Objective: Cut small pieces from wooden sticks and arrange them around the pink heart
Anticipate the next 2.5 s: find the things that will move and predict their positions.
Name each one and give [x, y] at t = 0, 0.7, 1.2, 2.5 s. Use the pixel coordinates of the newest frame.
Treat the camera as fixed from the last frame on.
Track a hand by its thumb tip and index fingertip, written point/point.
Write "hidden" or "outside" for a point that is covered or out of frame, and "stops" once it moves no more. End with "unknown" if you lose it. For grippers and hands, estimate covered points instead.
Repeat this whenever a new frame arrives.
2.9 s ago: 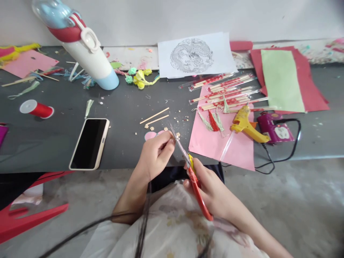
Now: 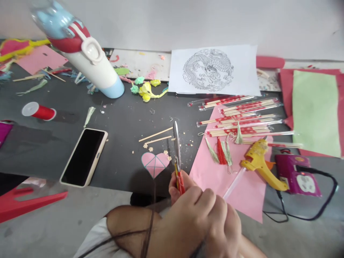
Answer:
scissors with red and yellow handles: [178, 165] [192, 199] [195, 213] [201, 198]
short wooden stick piece: hidden [181, 173] [188, 194] [189, 165]
left hand: [221, 211]/[221, 212] [175, 183]/[176, 176] [181, 199]/[182, 214] [190, 176]/[180, 176]
right hand: [180, 199]/[186, 194] [183, 216]/[184, 209] [184, 233]/[191, 224] [198, 209]/[191, 212]

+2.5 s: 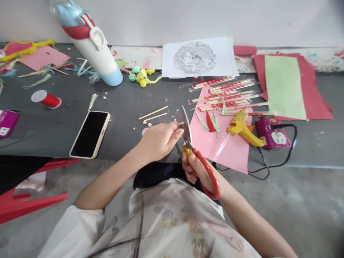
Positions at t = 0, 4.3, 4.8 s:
left hand: [181, 130]/[175, 136] [203, 168]/[200, 167] [201, 154]/[203, 154]

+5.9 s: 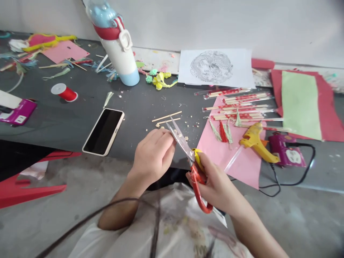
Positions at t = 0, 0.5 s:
scissors with red and yellow handles: [192, 162] [187, 170]
left hand: [172, 140]/[176, 146] [175, 147]/[173, 159]
right hand: [188, 175]/[197, 172] [179, 196]/[179, 181]

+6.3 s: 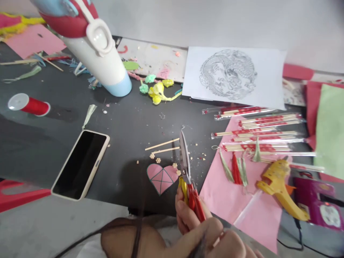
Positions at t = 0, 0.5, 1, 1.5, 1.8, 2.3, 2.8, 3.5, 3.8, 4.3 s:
scissors with red and yellow handles: hidden [245, 178] [264, 179] [270, 187] [279, 189] [281, 190] [286, 195] [284, 199] [285, 199] [270, 193]
white paper with dragon drawing: [232, 76] [232, 76] [232, 76] [242, 64] [242, 61] [242, 64] [245, 57] [249, 56] [253, 56] [253, 55]

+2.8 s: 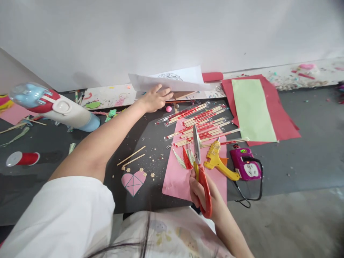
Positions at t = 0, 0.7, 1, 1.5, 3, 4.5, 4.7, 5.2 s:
scissors with red and yellow handles: [199, 166] [199, 170] [200, 169] [196, 169] [157, 163] [178, 178] [175, 176] [170, 169]
white paper with dragon drawing: [172, 82] [173, 81] [173, 81] [172, 81] [165, 98] stops
left hand: [163, 103]/[168, 107] [165, 99]/[170, 104] [165, 100]/[167, 106] [165, 102]/[165, 109] [135, 194]/[135, 198] [150, 165]/[151, 167] [144, 166]/[145, 168] [135, 171]/[137, 173]
right hand: [190, 175]/[194, 182] [190, 176]/[195, 183] [190, 177]/[195, 184] [188, 177]/[192, 184] [138, 195]/[152, 184] [168, 196]/[177, 193] [164, 194]/[175, 192] [159, 186]/[171, 186]

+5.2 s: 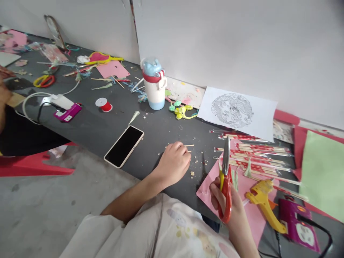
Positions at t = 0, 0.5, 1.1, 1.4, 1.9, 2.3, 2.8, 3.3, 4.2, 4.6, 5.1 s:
scissors with red and yellow handles: [225, 176] [231, 184] [223, 189] [220, 191] [221, 194] [216, 190] [215, 191] [215, 191] [216, 198] [213, 198] [212, 198]
thin wooden stick: [185, 151] [185, 151] [185, 151] [185, 151] [191, 149] [196, 161] [195, 162] [195, 161] [197, 160] [197, 163] [197, 163]
left hand: [189, 159]/[187, 162] [163, 157]/[163, 160] [174, 153]/[173, 157] [184, 153]/[182, 155] [186, 149]/[186, 151] [192, 159]/[194, 163] [192, 161]/[194, 164] [191, 160]/[194, 163] [193, 161]/[195, 163] [194, 163]/[196, 166] [193, 163]/[195, 166]
right hand: [209, 184]/[217, 191] [214, 192]/[219, 194] [205, 197]/[212, 200] [205, 199]/[212, 205] [204, 205]/[213, 204] [202, 201]/[217, 200] [200, 203]/[217, 200] [204, 202]/[218, 204] [205, 207]/[214, 208] stops

